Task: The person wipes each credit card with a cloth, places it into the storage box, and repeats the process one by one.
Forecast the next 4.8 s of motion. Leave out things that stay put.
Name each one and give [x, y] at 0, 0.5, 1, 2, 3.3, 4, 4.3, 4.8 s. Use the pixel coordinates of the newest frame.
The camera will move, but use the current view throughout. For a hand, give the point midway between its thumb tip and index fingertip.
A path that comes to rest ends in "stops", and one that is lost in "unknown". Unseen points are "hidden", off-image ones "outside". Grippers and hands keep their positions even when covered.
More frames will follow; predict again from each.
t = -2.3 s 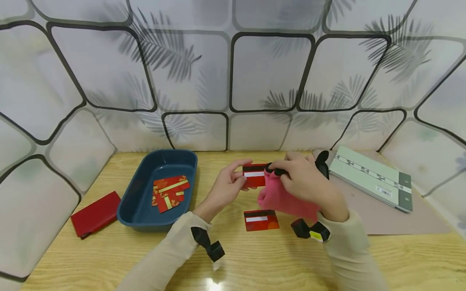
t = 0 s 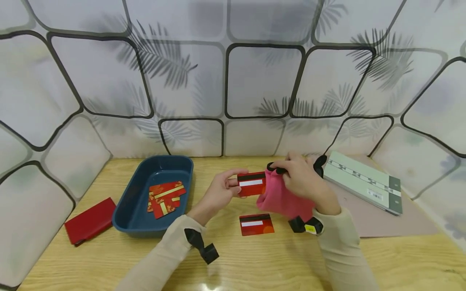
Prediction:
red credit card: [253, 184] [253, 183] [253, 185] [254, 186] [254, 177] [250, 172] [250, 173] [252, 178]
pink cloth with black trim: [285, 197] [301, 193] [283, 204] [278, 203] [297, 190] [295, 194] [291, 198] [290, 201]
left hand: [245, 180] [243, 180] [246, 182] [247, 182] [245, 175] [238, 175] [236, 169] [239, 178]
right hand: [278, 169] [289, 170] [270, 179] [268, 176] [289, 165] [286, 169] [280, 175] [281, 178]

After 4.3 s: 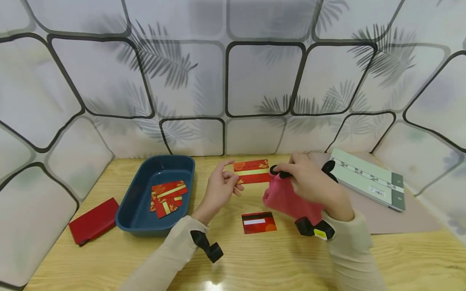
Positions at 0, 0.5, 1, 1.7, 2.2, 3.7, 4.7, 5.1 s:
red credit card: [251, 171] [253, 177] [255, 181] [252, 185] hidden [248, 169] hidden hidden
pink cloth with black trim: [293, 196] [292, 199] [280, 198] [272, 198] [269, 198] [292, 199] [265, 194] [266, 199]
left hand: [237, 168] [241, 177] [246, 180] [246, 183] [245, 181] [234, 170] [243, 175] [243, 175]
right hand: [282, 173] [283, 176] [265, 175] [255, 179] [252, 179] [278, 172] [250, 172] [253, 173]

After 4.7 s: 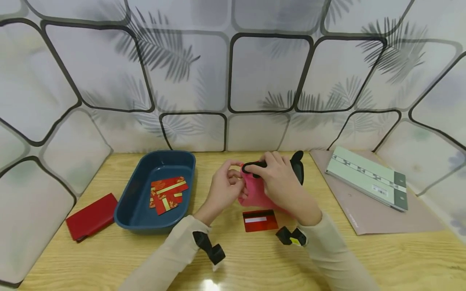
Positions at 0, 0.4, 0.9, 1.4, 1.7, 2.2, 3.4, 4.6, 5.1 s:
red credit card: hidden hidden [255, 172] [253, 170] [251, 168] [252, 169] [254, 176] [235, 165] [167, 169]
pink cloth with black trim: [268, 192] [269, 198] [278, 192] [286, 188] [298, 185] [282, 191] [270, 199] [293, 194] [293, 196]
left hand: [245, 172] [245, 173] [244, 169] [242, 168] [238, 166] [239, 167] [246, 174] [218, 161] [155, 169]
right hand: [253, 170] [256, 171] [271, 165] [281, 161] [290, 162] [274, 160] [256, 173] [284, 168] [282, 172]

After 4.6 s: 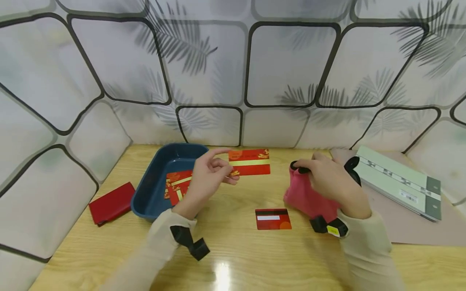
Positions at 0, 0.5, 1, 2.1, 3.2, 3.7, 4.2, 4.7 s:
red credit card: [249, 162] [182, 163] [185, 181] [191, 177] stops
red credit card: [273, 219] [273, 219] [273, 219] [273, 219] [273, 215] [273, 211] [267, 191] [269, 177]
pink cloth with black trim: [310, 196] [310, 197] [309, 201] [313, 201] [317, 198] [319, 196] [326, 185] [319, 175]
left hand: [232, 158] [170, 163] [171, 177] [260, 206] [263, 214] [264, 208] [259, 189] [258, 172]
right hand: [301, 168] [299, 172] [299, 177] [306, 177] [309, 168] [312, 166] [323, 154] [325, 143]

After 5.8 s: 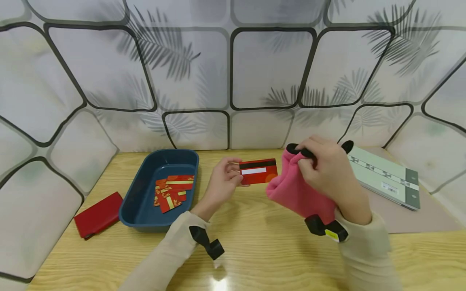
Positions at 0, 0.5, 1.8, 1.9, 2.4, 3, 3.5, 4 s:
pink cloth with black trim: [300, 186] [282, 197] [284, 195] [288, 194] [304, 191] [283, 200] [278, 201] [277, 200]
left hand: [242, 169] [246, 171] [245, 173] [244, 172] [240, 168] [247, 174] [248, 178] [244, 176]
right hand: [302, 154] [268, 169] [274, 165] [278, 164] [293, 162] [268, 173] [261, 176] [266, 173]

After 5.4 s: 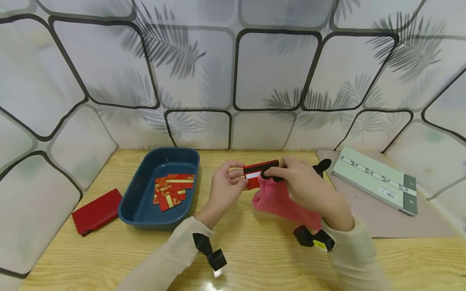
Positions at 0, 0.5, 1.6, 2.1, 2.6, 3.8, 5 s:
red credit card: [261, 174] [263, 180] [257, 170] [254, 163] [251, 155] [265, 182] [261, 174]
pink cloth with black trim: [286, 200] [279, 201] [301, 190] [301, 188] [303, 190] [282, 203] [305, 197]
left hand: [246, 174] [252, 175] [245, 170] [237, 162] [241, 163] [254, 190] [246, 185]
right hand: [276, 176] [266, 178] [293, 165] [294, 161] [294, 164] [270, 178] [293, 173]

